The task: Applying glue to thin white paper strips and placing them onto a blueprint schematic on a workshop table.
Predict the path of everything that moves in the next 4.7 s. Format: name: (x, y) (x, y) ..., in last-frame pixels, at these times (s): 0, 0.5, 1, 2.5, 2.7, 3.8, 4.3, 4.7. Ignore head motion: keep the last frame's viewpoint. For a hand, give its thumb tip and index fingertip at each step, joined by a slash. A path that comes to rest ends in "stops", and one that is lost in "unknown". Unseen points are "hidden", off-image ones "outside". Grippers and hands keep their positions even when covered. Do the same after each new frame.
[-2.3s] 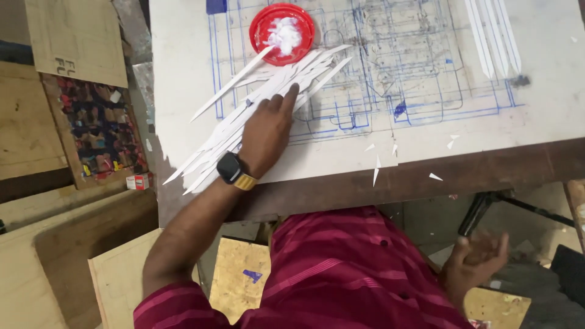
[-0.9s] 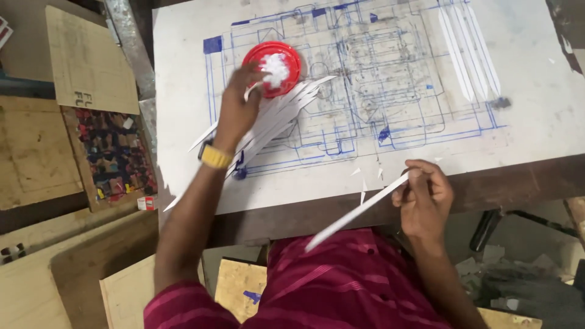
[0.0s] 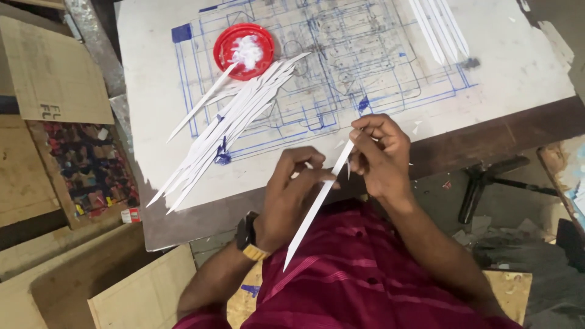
thin pointed white paper strip: (321, 198) (349, 157) (358, 144) (382, 131) (363, 141) (370, 35) (365, 39) (363, 37)
left hand: (328, 183)/(331, 174) (307, 189)/(306, 194) (324, 166)/(312, 157) (352, 197)/(322, 176) (339, 155)/(315, 112) (362, 3)/(355, 12) (351, 14)/(350, 22) (352, 9)/(348, 20)
right hand: (354, 134)/(355, 125) (398, 99)/(405, 82) (352, 149)/(350, 148) (399, 112)/(400, 103) (382, 135)/(380, 122) (394, 57)/(390, 49) (376, 74)/(384, 55) (373, 76)/(385, 59)

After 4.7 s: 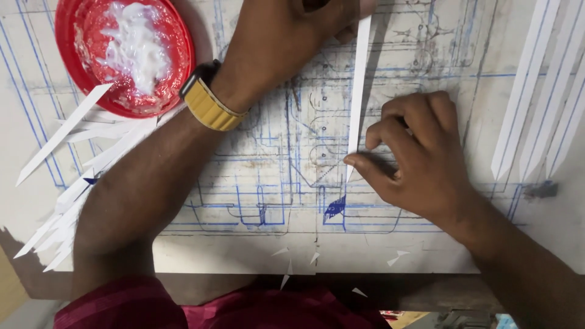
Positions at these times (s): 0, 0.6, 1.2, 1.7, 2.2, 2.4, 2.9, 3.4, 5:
thin pointed white paper strip: (359, 80) (353, 74) (354, 71) (357, 71) (356, 73) (357, 71) (357, 76) (355, 75) (357, 124)
left hand: (360, 2)/(349, 14) (360, 21)/outside (344, 1)/outside outside (354, 29)/outside (357, 28)/outside (320, 5)/outside (341, 11)/outside (39, 169)/outside
right hand: (348, 160)/(377, 146) (343, 159)/(369, 144) (344, 160)/(360, 108) (346, 159)/(362, 108) (347, 159)/(362, 108) (348, 158)/(362, 107) (350, 162)/(365, 110) (351, 155)/(361, 106) (373, 141)/(385, 105)

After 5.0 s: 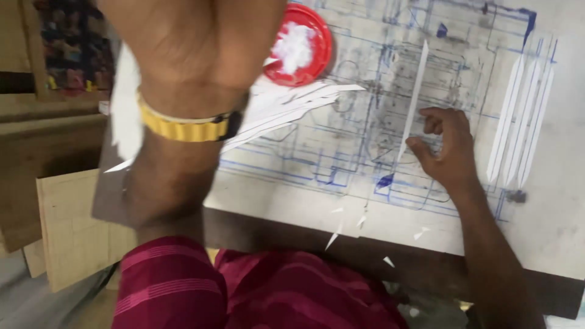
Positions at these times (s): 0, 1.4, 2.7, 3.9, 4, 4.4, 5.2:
thin pointed white paper strip: (269, 61) (290, 260) (332, 250) (366, 225) (364, 241) (402, 124) (438, 71)
left hand: (297, 21)/outside (318, 266)/(332, 246) (291, 241)/(277, 237) outside (332, 288)/(325, 264) (402, 105)/(395, 42) (450, 33)/(444, 30)
right hand: (408, 141)/(422, 113) (370, 205)/(354, 197) (357, 252)/(355, 242) (397, 205)/(395, 209) (386, 209)/(392, 209) (435, 178)/(437, 157) (438, 157)/(438, 139)

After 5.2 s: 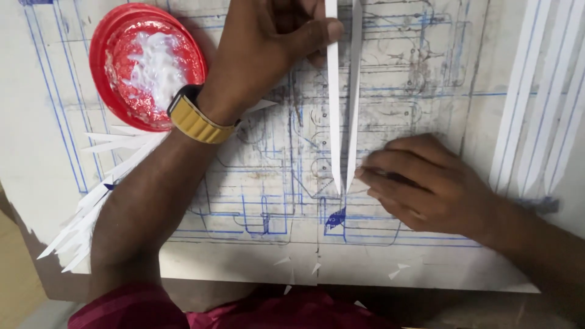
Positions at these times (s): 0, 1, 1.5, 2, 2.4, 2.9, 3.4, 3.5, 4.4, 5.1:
left hand: (335, 24)/(325, 22) (333, 24)/(319, 26) (335, 22)/(317, 20) (336, 24)/(316, 16) (340, 46)/(316, 5) (334, 49)/outside (329, 55)/outside (328, 58)/outside (303, 26)/outside (326, 42)/outside
right hand: (367, 189)/(359, 171) (360, 182)/(348, 166) (359, 194)/(349, 172) (355, 214)/(336, 179) (351, 216)/(332, 182) (350, 218)/(332, 181) (351, 221)/(333, 186) (351, 223)/(333, 187) (352, 223)/(332, 188) (348, 229)/(333, 190)

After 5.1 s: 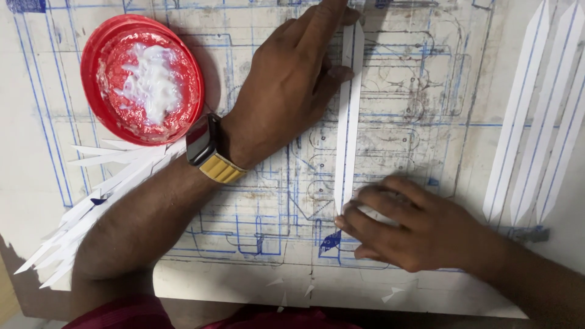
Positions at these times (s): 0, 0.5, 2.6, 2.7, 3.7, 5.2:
thin pointed white paper strip: (344, 117) (345, 114) (362, 164) stops
left hand: (342, 72)/outside (351, 78)/(355, 4) unknown
right hand: (354, 255)/(341, 217) (351, 234)/(342, 178) (379, 217)/(377, 185) (381, 212)/(378, 185) (268, 297)/(258, 286) (323, 242)/(308, 227)

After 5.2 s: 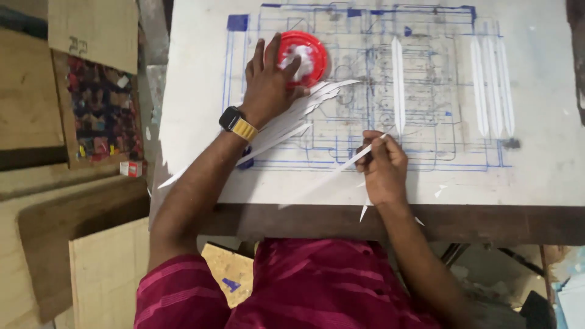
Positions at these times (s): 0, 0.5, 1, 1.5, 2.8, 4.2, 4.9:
thin pointed white paper strip: (335, 172) (333, 191) (325, 210) (332, 208) (387, 178) (411, 152) (388, 69)
left hand: (308, 95)/(299, 57) (287, 90)/(297, 73) (349, 181)/(357, 154) (339, 201)/(346, 193) (340, 188)/(327, 181) (379, 239)/(354, 216) (377, 31)/(367, 4)
right hand: (380, 138)/(367, 136) (372, 136)/(368, 120) (367, 142)/(360, 135) (370, 142)/(366, 135) (374, 185)/(375, 177) (446, 138)/(445, 136) (428, 120)/(443, 114)

